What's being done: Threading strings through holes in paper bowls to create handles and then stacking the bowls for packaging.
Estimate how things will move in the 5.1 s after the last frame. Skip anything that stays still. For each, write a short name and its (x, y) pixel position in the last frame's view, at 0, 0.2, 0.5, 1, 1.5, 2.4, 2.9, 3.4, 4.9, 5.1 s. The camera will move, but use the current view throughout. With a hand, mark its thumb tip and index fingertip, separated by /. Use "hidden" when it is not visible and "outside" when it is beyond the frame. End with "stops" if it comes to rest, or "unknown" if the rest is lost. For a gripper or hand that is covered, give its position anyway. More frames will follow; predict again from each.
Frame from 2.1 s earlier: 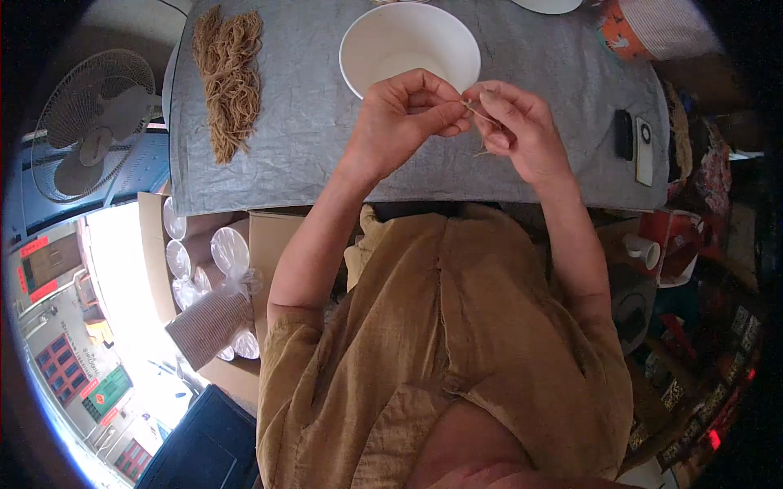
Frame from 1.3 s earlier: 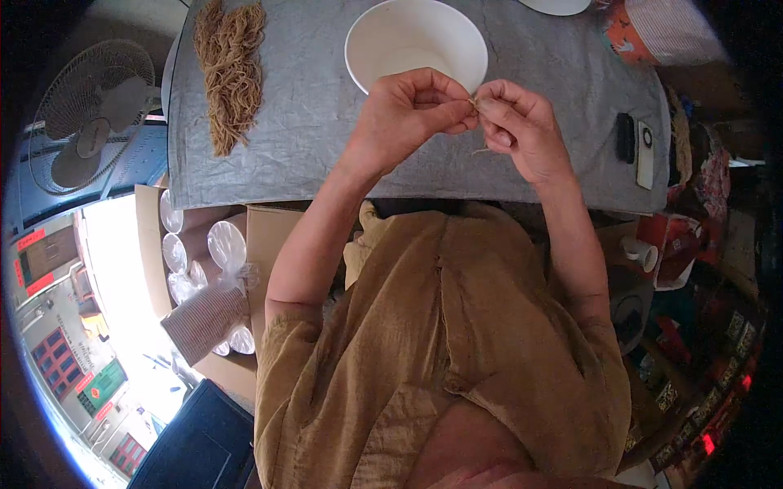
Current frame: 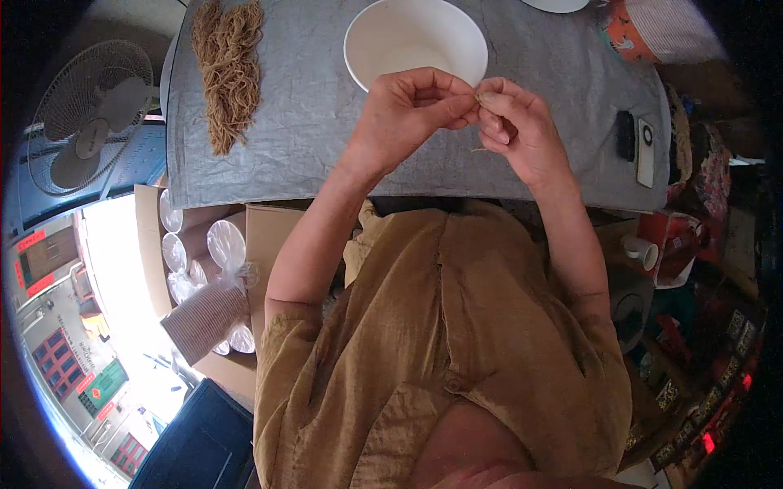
orange paper bowl with white interior: (416, 45) (416, 45) (416, 45) (416, 45) (416, 45) (416, 45) (418, 48) (387, 22) stops
piece of jute string: (480, 105) (485, 105) (481, 105) (479, 101) (484, 92) (510, 103) (542, 89) (511, 32) (437, 127) (440, 124)
left hand: (468, 103)/(471, 95) (466, 97)/(472, 97) (466, 100)/(470, 96) (460, 98)/(465, 79) (462, 95)/(465, 80) (454, 110)/(455, 101) (403, 110)/(393, 84) (487, 111)/(482, 84) (425, 129)/(416, 127) (423, 125)/(417, 131)
right hand: (490, 95)/(481, 97) (495, 90)/(480, 95) (488, 94)/(479, 96) (491, 91)/(480, 95) (497, 78)/(486, 81) (533, 110)/(530, 116) (587, 106)/(577, 87) (559, 69)/(543, 50) (445, 131)/(442, 132) (446, 127)/(440, 129)

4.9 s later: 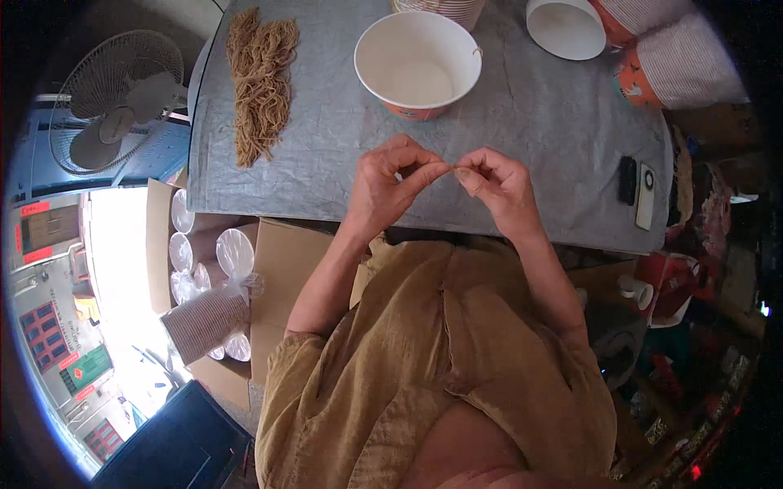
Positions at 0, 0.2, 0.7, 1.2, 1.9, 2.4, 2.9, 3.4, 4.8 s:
orange paper bowl with white interior: (417, 64) (417, 64) (417, 64) (408, 82) (429, 117) (436, 124) (435, 123) (433, 123) (426, 110)
piece of jute string: (454, 167) (457, 165) (540, 99) (437, 99) (428, 113) (439, 120) (434, 125) (432, 125) (412, 119)
left hand: (443, 169)/(436, 166) (442, 164)/(435, 169) (384, 108)/(386, 93) (392, 145)/(394, 133) (419, 191)/(426, 181) (424, 195)/(432, 186) (425, 194)/(434, 184) (426, 192)/(435, 182) (432, 172)/(441, 161)
right hand: (461, 172)/(458, 172) (462, 168)/(457, 169) (553, 71)/(549, 65) (445, 95)/(455, 96) (459, 160)/(471, 160) (459, 167)/(472, 168) (460, 171)/(470, 171) (463, 166)/(474, 166) (455, 175)/(452, 174)

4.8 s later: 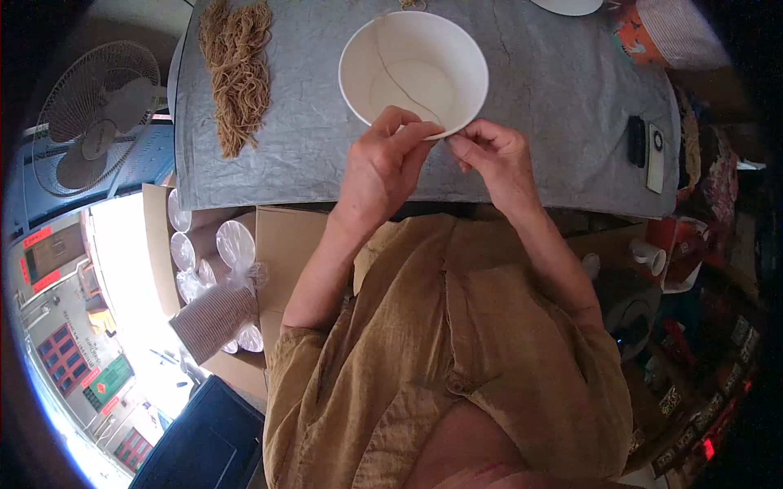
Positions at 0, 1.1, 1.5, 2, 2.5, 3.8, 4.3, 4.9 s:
orange paper bowl with white interior: (414, 75) (424, 62) (417, 75) (420, 66) (458, 71) (458, 75) (454, 78) (460, 70)
piece of jute string: (399, 86) (425, 95) (434, 95) (441, 73) (440, 55) (433, 60) (433, 68) (442, 78)
left hand: (426, 141)/(435, 128) (431, 103)/(440, 86) (420, 96)/(423, 87) (420, 69)/(446, 79) (418, 68)/(428, 71) (424, 74)/(421, 66) (425, 77)/(421, 72) (426, 77)/(427, 74)
right hand: (452, 141)/(449, 142) (446, 164)/(444, 157) (451, 78)/(454, 85) (463, 55)/(458, 66) (459, 43)/(458, 52) (438, 53)/(443, 61) (440, 59)/(443, 69) (462, 87)/(465, 73)

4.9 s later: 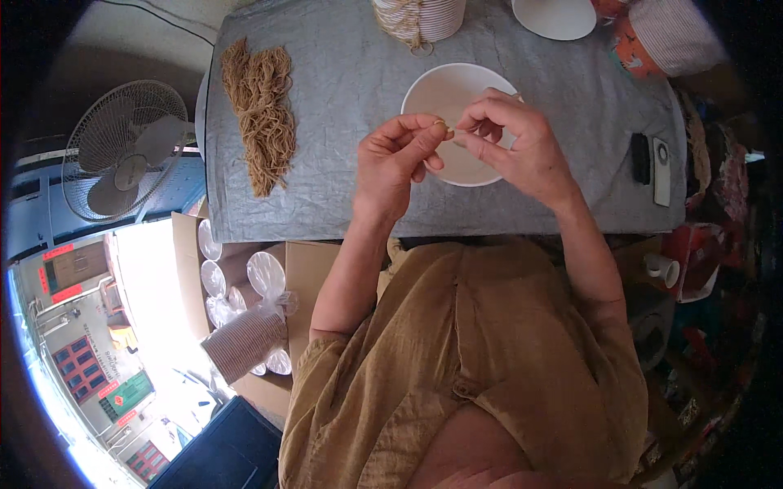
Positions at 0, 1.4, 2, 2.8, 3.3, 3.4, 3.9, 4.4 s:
orange paper bowl with white interior: (464, 122) (472, 120) (478, 132) (483, 141) stops
piece of jute string: (449, 131) (472, 136) (469, 142) (478, 147) (478, 149) (474, 147) (476, 137) (477, 144)
left hand: (435, 131)/(436, 126) (463, 147)/(463, 137) (463, 151)/(462, 143) (465, 156)/(461, 151) (465, 157)/(462, 150) (463, 155)/(463, 146) (460, 152)/(464, 137) (470, 152)/(469, 146)
right hand: (466, 138)/(468, 126) (475, 137)/(477, 140) (479, 138)/(471, 133) (489, 142)/(484, 144) (484, 146)/(481, 148) (484, 142)/(480, 144) (487, 126)/(483, 125) (485, 141)/(481, 137)

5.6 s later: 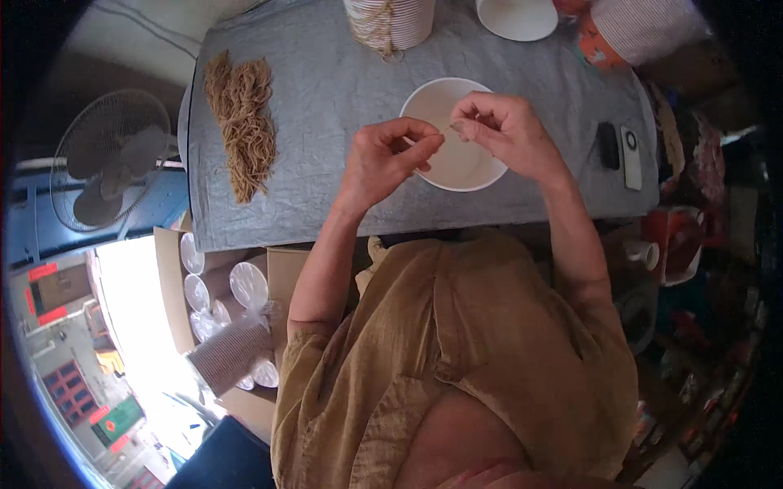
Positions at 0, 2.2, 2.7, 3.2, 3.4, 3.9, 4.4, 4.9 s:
orange paper bowl with white interior: (456, 134) outside outside outside outside outside outside outside
piece of jute string: (448, 128) outside outside outside outside outside outside outside

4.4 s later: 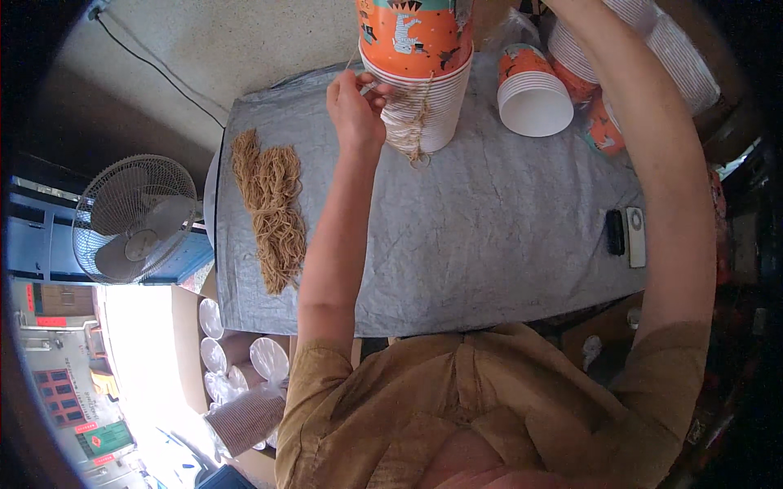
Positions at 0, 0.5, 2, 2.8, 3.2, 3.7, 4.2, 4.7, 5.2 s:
orange paper bowl with white interior: (415, 34) (407, 34) (378, 38) hidden hidden hidden hidden hidden hidden
orange paper bowl with white interior: (536, 111) (536, 111) (533, 116) (467, 245) stops
piece of jute string: hidden hidden hidden hidden hidden hidden (409, 308) (481, 307) (481, 306)
left hand: (348, 73)/(353, 73) (358, 83)/(358, 80) (496, 121)/(489, 117) (382, 232)/(392, 223) (316, 261)/(312, 255) (315, 261)/(313, 261) (454, 334)/(453, 328) (456, 315)/(454, 314) (453, 319)/(450, 316)
right hand: outside (393, 2)/outside (561, 110)/(567, 106) (521, 254)/(507, 260) (466, 312)/(455, 298) outside (457, 325)/(450, 318) (504, 305)/(497, 310) (508, 298)/(502, 304)

